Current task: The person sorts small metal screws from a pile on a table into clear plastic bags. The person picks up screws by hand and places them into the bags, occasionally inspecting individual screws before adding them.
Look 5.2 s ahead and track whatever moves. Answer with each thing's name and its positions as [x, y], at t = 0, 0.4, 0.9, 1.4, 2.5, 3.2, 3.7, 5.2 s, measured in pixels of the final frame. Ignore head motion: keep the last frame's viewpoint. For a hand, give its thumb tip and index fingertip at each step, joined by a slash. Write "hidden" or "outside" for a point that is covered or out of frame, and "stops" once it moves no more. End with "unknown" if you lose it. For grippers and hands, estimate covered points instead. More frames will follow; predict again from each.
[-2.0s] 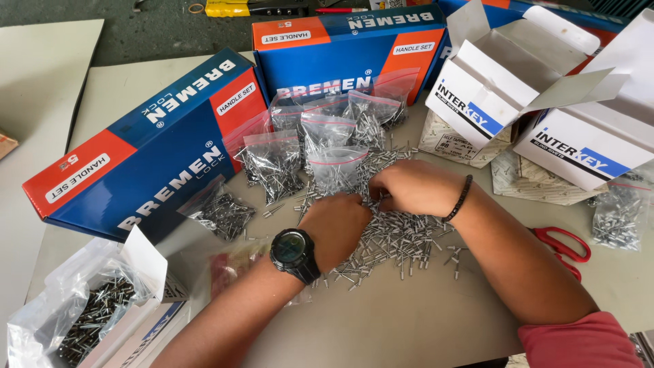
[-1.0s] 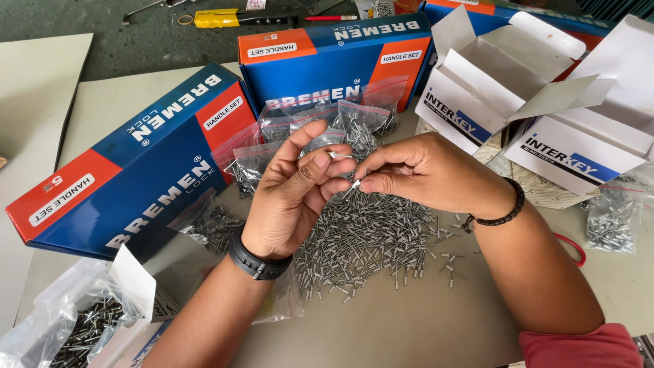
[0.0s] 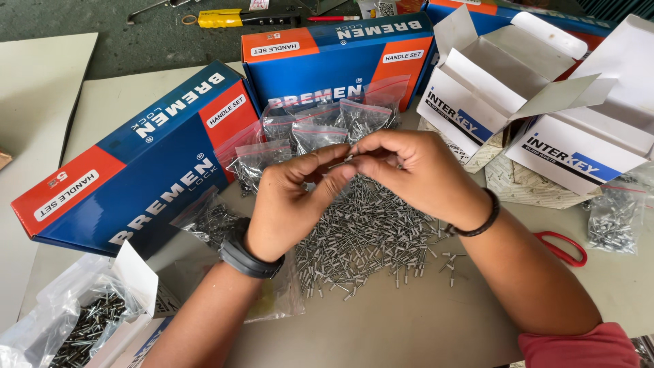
silver blind rivet: [340, 163] [316, 146] [308, 144] [308, 141] [327, 148] [285, 121] hidden [331, 149]
silver blind rivet: [355, 156] [365, 129] [360, 129] [339, 147] [357, 130] hidden hidden hidden
left hand: [350, 175]/[351, 150] [324, 149]/[325, 136] [320, 146]/[314, 134] [317, 145]/[313, 132] [331, 156]/[315, 123] [287, 130]/[285, 107] [311, 144]/[311, 136] [339, 162]/[329, 134]
right hand: [359, 164]/[353, 155] [373, 132]/[357, 125] [370, 133]/[365, 123] [348, 142]/[343, 134] [360, 135]/[350, 131] [369, 137]/[359, 130] [374, 205]/[376, 204] [359, 139]/[350, 134]

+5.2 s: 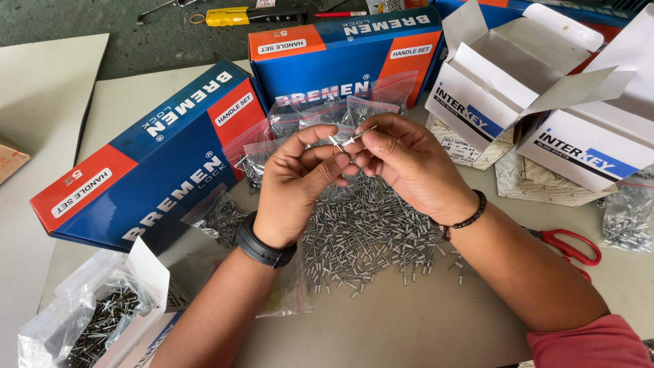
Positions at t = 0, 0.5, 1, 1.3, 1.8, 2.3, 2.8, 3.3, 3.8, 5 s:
silver blind rivet: [338, 146] [338, 146] [340, 146] [340, 146] [341, 146] [329, 144] [334, 150] [312, 130] hidden hidden
silver blind rivet: [356, 137] [361, 136] [360, 137] [359, 138] [360, 139] [357, 146] [354, 151] [367, 130] [364, 132] [340, 149]
left hand: [346, 159]/[336, 131] [339, 162]/[340, 127] [336, 159]/[345, 131] [336, 159]/[344, 131] [337, 160]/[344, 132] [330, 155]/[332, 133] [336, 164]/[338, 135] [320, 142]/[316, 116] [309, 157]/[329, 125] [336, 160]/[338, 147]
right hand: [367, 136]/[358, 131] [377, 131]/[365, 129] [375, 132]/[363, 129] [375, 134]/[363, 131] [374, 136]/[363, 132] [364, 153]/[360, 142] [364, 156]/[362, 144] [372, 133]/[370, 123] [372, 133]/[367, 123] [349, 147]/[339, 138]

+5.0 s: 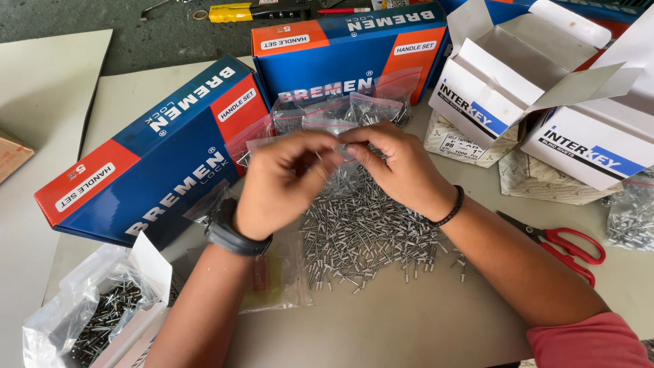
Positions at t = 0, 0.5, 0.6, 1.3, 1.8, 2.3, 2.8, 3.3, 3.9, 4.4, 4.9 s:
small bunch of silver rivets: hidden hidden hidden [361, 201] [354, 177] [325, 148] [314, 132] [323, 135] [335, 147] [338, 148] [341, 146]
silver blind rivet: hidden hidden hidden hidden [376, 139] [350, 133] [341, 138] [341, 139] hidden hidden hidden
left hand: [339, 157]/[341, 144] [351, 226]/[342, 228] [354, 218]/[340, 227] [356, 190]/[364, 190] [343, 161]/[351, 162] [312, 130]/[322, 133] [294, 120]/[305, 121] [303, 123]/[313, 123] [327, 137]/[332, 135] [340, 150]/[337, 131] [341, 152]/[342, 140]
right hand: [352, 144]/[341, 135] [376, 218]/[369, 194] [377, 215]/[374, 197] [382, 192]/[385, 193] [382, 142]/[374, 121] [359, 130]/[354, 119] [354, 136]/[349, 126] [350, 138]/[344, 132] [352, 159]/[348, 130] [353, 150]/[347, 140] [352, 149]/[345, 143]

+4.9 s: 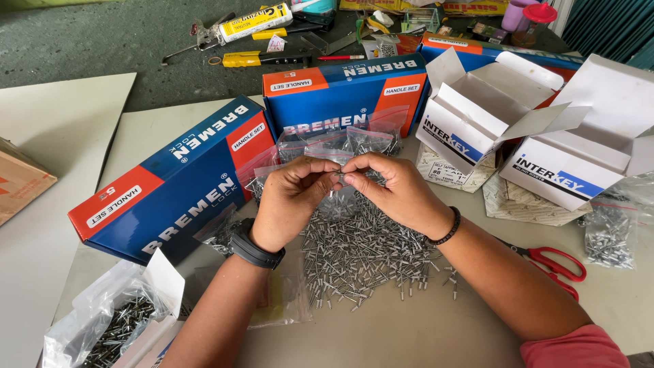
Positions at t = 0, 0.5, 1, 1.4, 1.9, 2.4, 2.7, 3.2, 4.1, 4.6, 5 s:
small bunch of silver rivets: hidden hidden hidden hidden hidden hidden hidden hidden [373, 209] [353, 164] [344, 167]
left hand: [339, 177]/[340, 168] [311, 165]/[314, 160] [332, 177]/[337, 170] [315, 168]/[320, 161] [321, 175]/[327, 169] [312, 161]/[314, 156] [333, 171]/[332, 165] [374, 242]/[372, 224] [375, 238]/[378, 231] [386, 243]/[384, 242] [393, 242]/[395, 241]
right hand: [349, 175]/[342, 170] [351, 173]/[343, 168] [345, 187]/[340, 170] [355, 168]/[345, 164] [351, 170]/[340, 155] [354, 172]/[346, 170] [370, 157]/[364, 150] [376, 218]/[374, 213] [372, 198]/[371, 200] [362, 161]/[359, 156] [349, 166]/[351, 160]

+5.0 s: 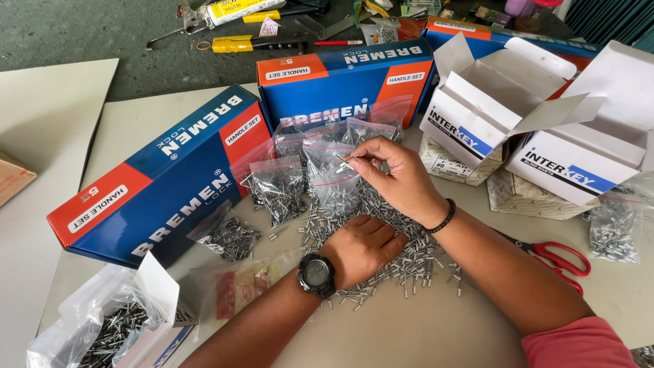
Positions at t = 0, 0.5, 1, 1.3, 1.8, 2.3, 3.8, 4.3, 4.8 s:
silver blind rivet: hidden hidden [314, 150] [314, 157] [308, 174] hidden hidden hidden hidden
left hand: [396, 239]/[398, 239] [388, 214]/[397, 208] [299, 147]/[292, 139] [309, 151]/[286, 140] [324, 161]/[320, 170] [337, 168]/[341, 163] [329, 160]/[328, 162] [337, 167]/[343, 172] [340, 176]/[343, 171]

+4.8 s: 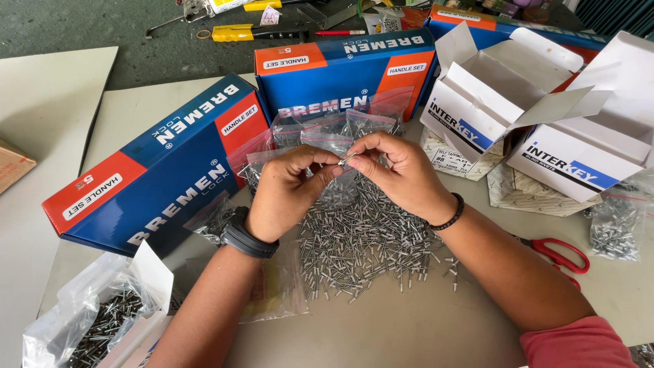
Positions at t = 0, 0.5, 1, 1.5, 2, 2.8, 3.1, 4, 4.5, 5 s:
small bunch of silver rivets: [344, 162] [345, 171] [357, 145] [355, 148] [346, 166] [364, 142] [357, 147] hidden hidden hidden
left hand: [339, 167]/[341, 162] [317, 163]/[323, 158] [328, 165]/[329, 160] [315, 165]/[324, 158] [339, 172]/[347, 160] [315, 157]/[322, 152] [321, 155]/[334, 144] [323, 159]/[335, 155] [321, 160]/[340, 142] [416, 265]/[415, 239]
right hand: [351, 160]/[351, 151] [360, 164]/[357, 158] [368, 140]/[369, 133] [362, 142]/[362, 136] [355, 160]/[353, 153] [377, 137]/[378, 128] [368, 141]/[368, 132] [382, 198]/[383, 176] [389, 192]/[392, 197] [383, 187]/[382, 188]

